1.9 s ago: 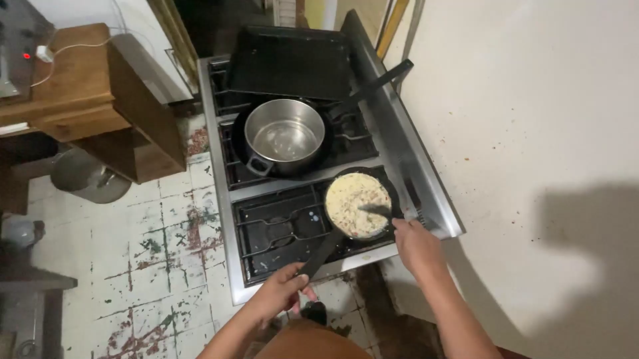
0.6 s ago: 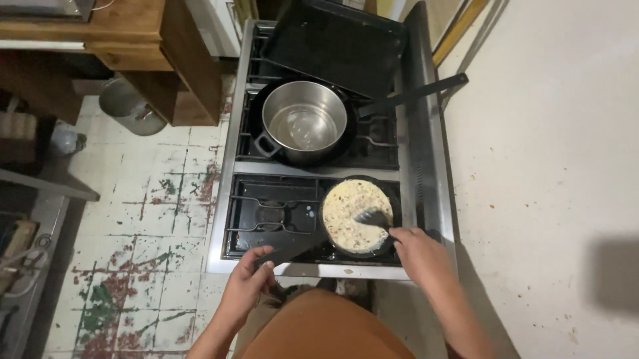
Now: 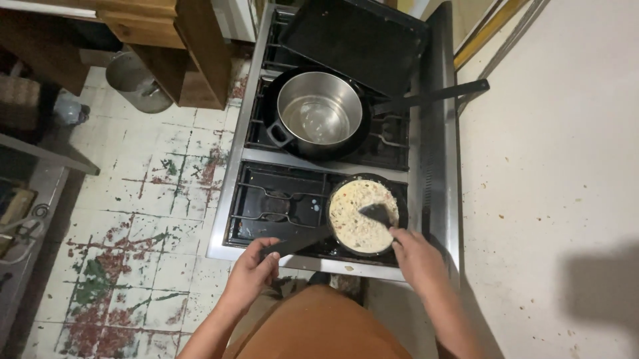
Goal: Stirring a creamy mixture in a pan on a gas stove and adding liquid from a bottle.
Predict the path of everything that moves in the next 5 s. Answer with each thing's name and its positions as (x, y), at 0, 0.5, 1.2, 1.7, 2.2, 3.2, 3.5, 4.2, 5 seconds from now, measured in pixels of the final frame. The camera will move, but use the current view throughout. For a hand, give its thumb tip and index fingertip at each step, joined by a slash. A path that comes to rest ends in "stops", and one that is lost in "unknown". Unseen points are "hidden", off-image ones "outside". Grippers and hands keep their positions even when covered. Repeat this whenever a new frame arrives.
black slotted spatula: (382, 217) (385, 221) (362, 200) (358, 203) (376, 214) (376, 238) (361, 228) (375, 221) (350, 208)
right hand: (396, 244)/(391, 231) (401, 249)/(398, 235) (383, 220)/(371, 209) (385, 214)/(371, 210) (392, 241)/(384, 230) (389, 268)/(388, 252) (371, 259)/(369, 243) (379, 252)/(380, 235) (354, 237)/(352, 223)

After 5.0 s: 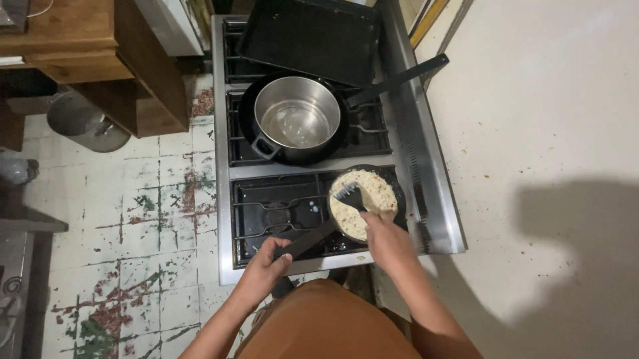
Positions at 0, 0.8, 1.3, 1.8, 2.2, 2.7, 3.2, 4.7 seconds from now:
black slotted spatula: (356, 202) (355, 203) (368, 217) (381, 215) (373, 186) (364, 197) (377, 222) (381, 212)
right hand: (368, 229)/(361, 216) (369, 233)/(362, 217) (381, 242)/(374, 229) (396, 241)/(387, 229) (380, 207)/(378, 194) (373, 220)/(371, 208) (394, 253)/(388, 236) (393, 239)/(390, 226)

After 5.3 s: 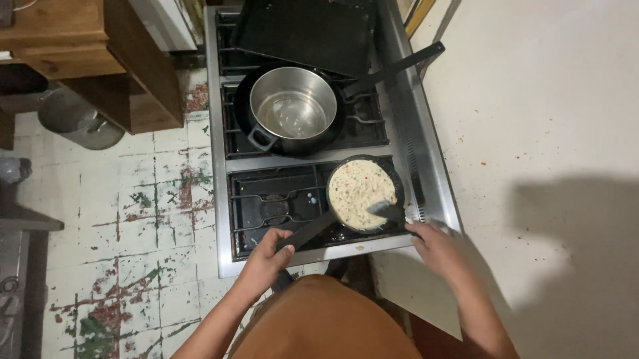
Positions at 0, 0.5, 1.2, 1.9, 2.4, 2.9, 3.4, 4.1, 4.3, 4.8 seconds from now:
black slotted spatula: (393, 213) (393, 215) (386, 222) (381, 220) (367, 228) (366, 211) (363, 201) (375, 201) (367, 212) (380, 214)
right hand: (412, 240)/(406, 226) (413, 239)/(406, 226) (405, 249)/(399, 236) (395, 252)/(390, 239) (378, 255)/(374, 243) (372, 239)/(371, 225) (377, 233)/(371, 217) (385, 228)/(382, 214) (379, 242)/(374, 226) (392, 244)/(389, 230)

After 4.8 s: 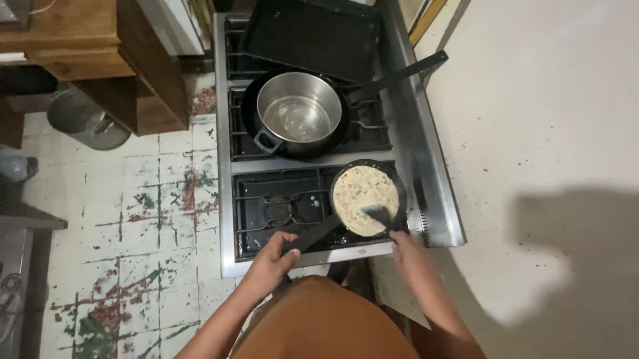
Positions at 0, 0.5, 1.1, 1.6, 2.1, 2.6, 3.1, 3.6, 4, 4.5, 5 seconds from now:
black slotted spatula: (382, 217) (388, 214) (378, 203) (371, 203) (370, 210) (378, 214) (384, 217) (390, 218) (387, 211) (388, 205) (385, 200)
right hand: (394, 248)/(391, 234) (396, 241)/(395, 229) (385, 230)/(382, 216) (379, 231)/(376, 218) (380, 239)/(377, 225) (389, 243)/(386, 230) (397, 248)/(391, 235) (402, 247)/(397, 236) (399, 241)/(394, 227) (395, 231)/(394, 219) (389, 228)/(387, 213)

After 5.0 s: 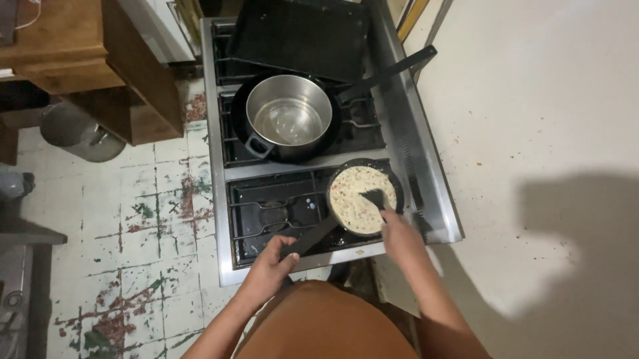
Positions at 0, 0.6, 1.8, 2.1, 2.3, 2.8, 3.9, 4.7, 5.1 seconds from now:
black slotted spatula: (377, 199) (361, 200) (387, 180) (390, 209) (387, 197) (374, 214) (369, 197) stops
left hand: (295, 255)/(296, 249) (294, 254)/(295, 248) (294, 254)/(295, 247) (294, 253)/(295, 247) (292, 253)/(294, 248) (292, 254)/(293, 248) (293, 256)/(293, 247) (289, 256)/(292, 243) (291, 260)/(287, 238)
right hand: (383, 228)/(381, 212) (370, 230)/(368, 212) (403, 197)/(397, 189) (414, 230)/(407, 219) (408, 221)/(406, 209) (396, 240)/(393, 227) (384, 227)/(379, 213) stops

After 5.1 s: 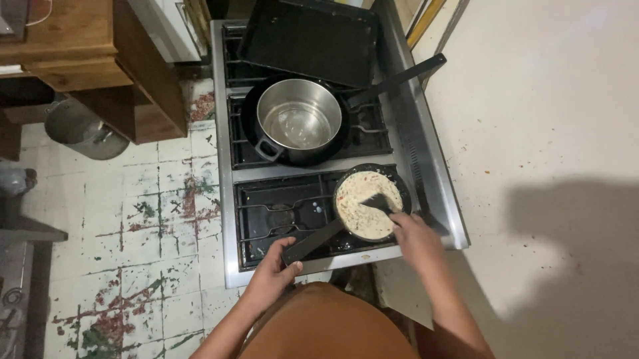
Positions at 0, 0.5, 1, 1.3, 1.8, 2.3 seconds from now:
black slotted spatula: (381, 204) (371, 198) (375, 199) (378, 209) (376, 214) (389, 226)
right hand: (395, 231)/(390, 215) (386, 226)/(381, 213) (389, 226)/(385, 214) (390, 238)/(385, 223) (394, 241)/(388, 229) (408, 247)/(403, 237)

